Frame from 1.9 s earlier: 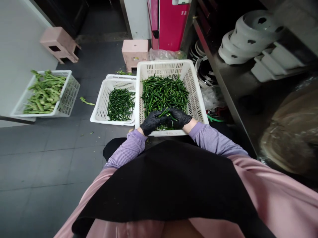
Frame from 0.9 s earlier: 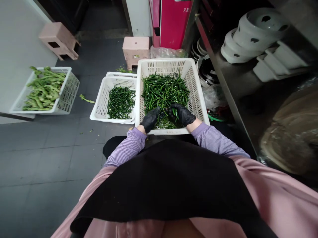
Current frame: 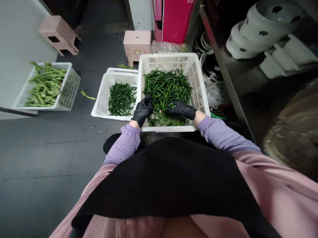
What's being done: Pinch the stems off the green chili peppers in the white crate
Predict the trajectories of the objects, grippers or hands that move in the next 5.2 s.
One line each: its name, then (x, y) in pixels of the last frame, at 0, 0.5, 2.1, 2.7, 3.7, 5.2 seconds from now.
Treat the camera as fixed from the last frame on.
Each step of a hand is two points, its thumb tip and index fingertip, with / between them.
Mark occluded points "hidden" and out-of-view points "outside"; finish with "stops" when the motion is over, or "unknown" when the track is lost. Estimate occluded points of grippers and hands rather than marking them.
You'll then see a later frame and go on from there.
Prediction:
handful of green chili peppers: (170, 108) (156, 110) (175, 108) (179, 110) hidden (184, 104)
left hand: (154, 105)/(154, 98) (151, 100)/(150, 102) (154, 120)/(154, 116) (164, 112)/(161, 114) (166, 110)/(166, 108) unknown
right hand: (163, 113)/(165, 111) (156, 116)/(153, 114) (166, 108)/(169, 106) (172, 103)/(175, 103) unknown

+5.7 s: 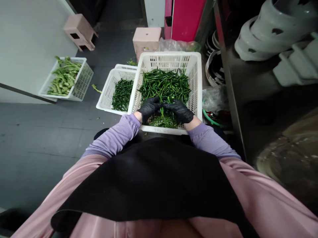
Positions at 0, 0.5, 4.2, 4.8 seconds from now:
left hand: (172, 101)/(167, 102) (168, 100)/(158, 105) (151, 116)/(153, 113) (168, 104)/(164, 107)
right hand: (160, 106)/(163, 103) (159, 110)/(162, 108) (168, 100)/(164, 99) (169, 113)/(162, 108)

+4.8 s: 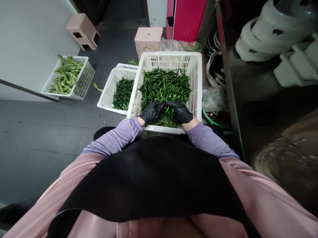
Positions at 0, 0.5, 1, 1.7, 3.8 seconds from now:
handful of green chili peppers: (168, 110) (169, 108) (168, 111) (174, 105) (171, 110)
left hand: (168, 104)/(164, 106) (168, 103)/(162, 105) (166, 94)/(162, 98) (155, 110)/(157, 106) (168, 105)/(163, 110)
right hand: (169, 112)/(162, 107) (168, 109)/(160, 104) (158, 111)/(159, 111) (170, 95)/(169, 98) (168, 111)/(163, 107)

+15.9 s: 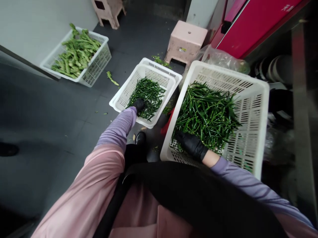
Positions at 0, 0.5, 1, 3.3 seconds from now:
left hand: (147, 102)/(147, 101) (166, 102)/(166, 103) (200, 152)/(198, 153) (218, 144)/(204, 142)
right hand: (180, 139)/(173, 136) (183, 142)/(174, 135) (196, 168)/(199, 170) (224, 140)/(218, 138)

